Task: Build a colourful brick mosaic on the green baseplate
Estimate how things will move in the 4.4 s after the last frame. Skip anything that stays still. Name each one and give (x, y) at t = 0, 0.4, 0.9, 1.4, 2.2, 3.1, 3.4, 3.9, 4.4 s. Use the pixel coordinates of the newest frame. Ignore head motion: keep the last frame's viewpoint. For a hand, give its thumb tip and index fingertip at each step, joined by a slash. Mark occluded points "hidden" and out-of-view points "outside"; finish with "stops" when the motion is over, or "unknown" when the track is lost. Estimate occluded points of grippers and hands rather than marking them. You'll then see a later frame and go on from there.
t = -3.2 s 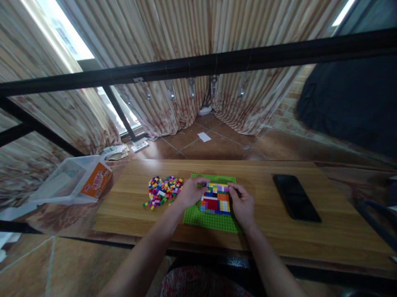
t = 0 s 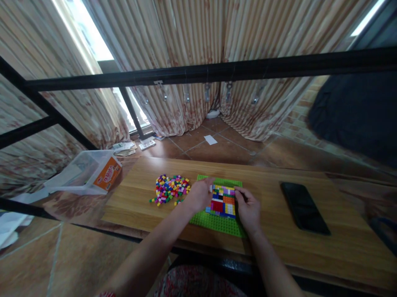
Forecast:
left hand: (209, 193)/(217, 181) (210, 194)/(217, 180) (208, 186)/(212, 179) (212, 188)/(216, 182) (214, 188)/(216, 184) (176, 207)/(178, 205) (176, 203)/(179, 203) (210, 190)/(214, 193) (212, 190)/(216, 190)

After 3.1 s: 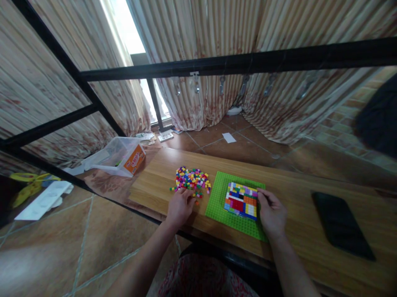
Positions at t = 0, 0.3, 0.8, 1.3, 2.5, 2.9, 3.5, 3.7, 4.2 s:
left hand: (194, 198)/(196, 196) (195, 194)/(197, 195) (231, 187)/(235, 190) (233, 187)/(236, 187) (241, 187)/(241, 190) (231, 184)/(236, 183) (232, 184)/(236, 182) (233, 184)/(236, 184) (232, 183)/(235, 180)

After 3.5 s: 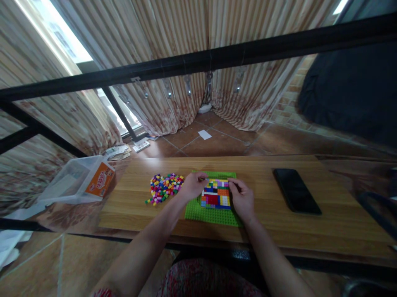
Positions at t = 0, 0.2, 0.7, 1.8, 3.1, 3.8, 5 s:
left hand: (206, 181)/(209, 178) (206, 181)/(210, 180) (205, 180)/(208, 177) (186, 196)/(191, 199) (201, 181)/(208, 170) (200, 178)/(207, 174) (202, 178)/(208, 179)

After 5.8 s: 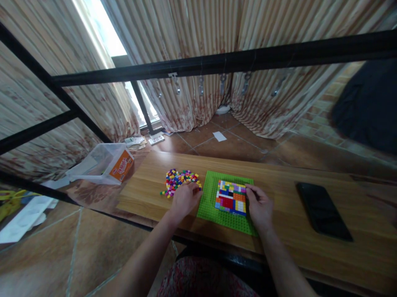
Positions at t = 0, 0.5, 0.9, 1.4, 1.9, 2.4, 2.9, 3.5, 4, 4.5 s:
left hand: (200, 192)/(199, 192) (195, 187)/(199, 188) (197, 186)/(201, 187) (196, 187)/(199, 187) (200, 186)/(203, 187) (218, 184)/(223, 184) (217, 184)/(221, 184) (218, 181)/(221, 183) (219, 182)/(222, 182) (204, 180)/(208, 179)

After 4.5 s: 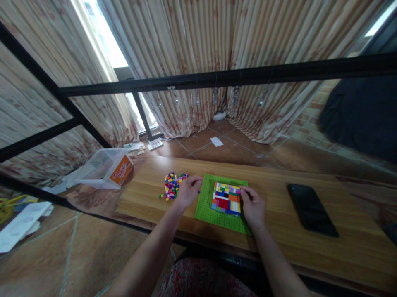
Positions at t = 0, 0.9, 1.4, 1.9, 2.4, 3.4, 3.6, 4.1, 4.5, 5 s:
left hand: (201, 183)/(205, 182) (190, 198)/(194, 197) (192, 192)/(196, 194) (191, 195)/(196, 194) (210, 188)/(214, 187) (213, 184)/(217, 185) (213, 184)/(217, 183) (214, 184)/(220, 185) (210, 183)/(216, 181) (186, 202)/(186, 200)

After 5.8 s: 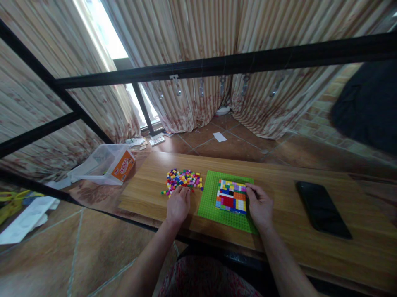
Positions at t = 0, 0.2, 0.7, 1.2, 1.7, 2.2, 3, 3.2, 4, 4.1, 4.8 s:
small pink brick: hidden (190, 187) (217, 185) (220, 186) (218, 183) (219, 182) hidden hidden hidden hidden hidden
left hand: (188, 191)/(190, 192) (190, 188)/(194, 188) (217, 186)/(220, 189) (220, 186)/(220, 188) (217, 183)/(220, 188) (219, 184)/(221, 181) (212, 187)/(213, 180) (180, 190)/(182, 183) (156, 181)/(156, 176) stops
right hand: (248, 188)/(245, 186) (248, 188)/(245, 186) (248, 187)/(244, 186) (248, 188)/(245, 185) (248, 188)/(245, 185) (248, 188)/(245, 186) (246, 188)/(244, 186) (246, 189)/(245, 187) (202, 187)/(203, 185) (202, 186)/(203, 186) (201, 185)/(198, 182)

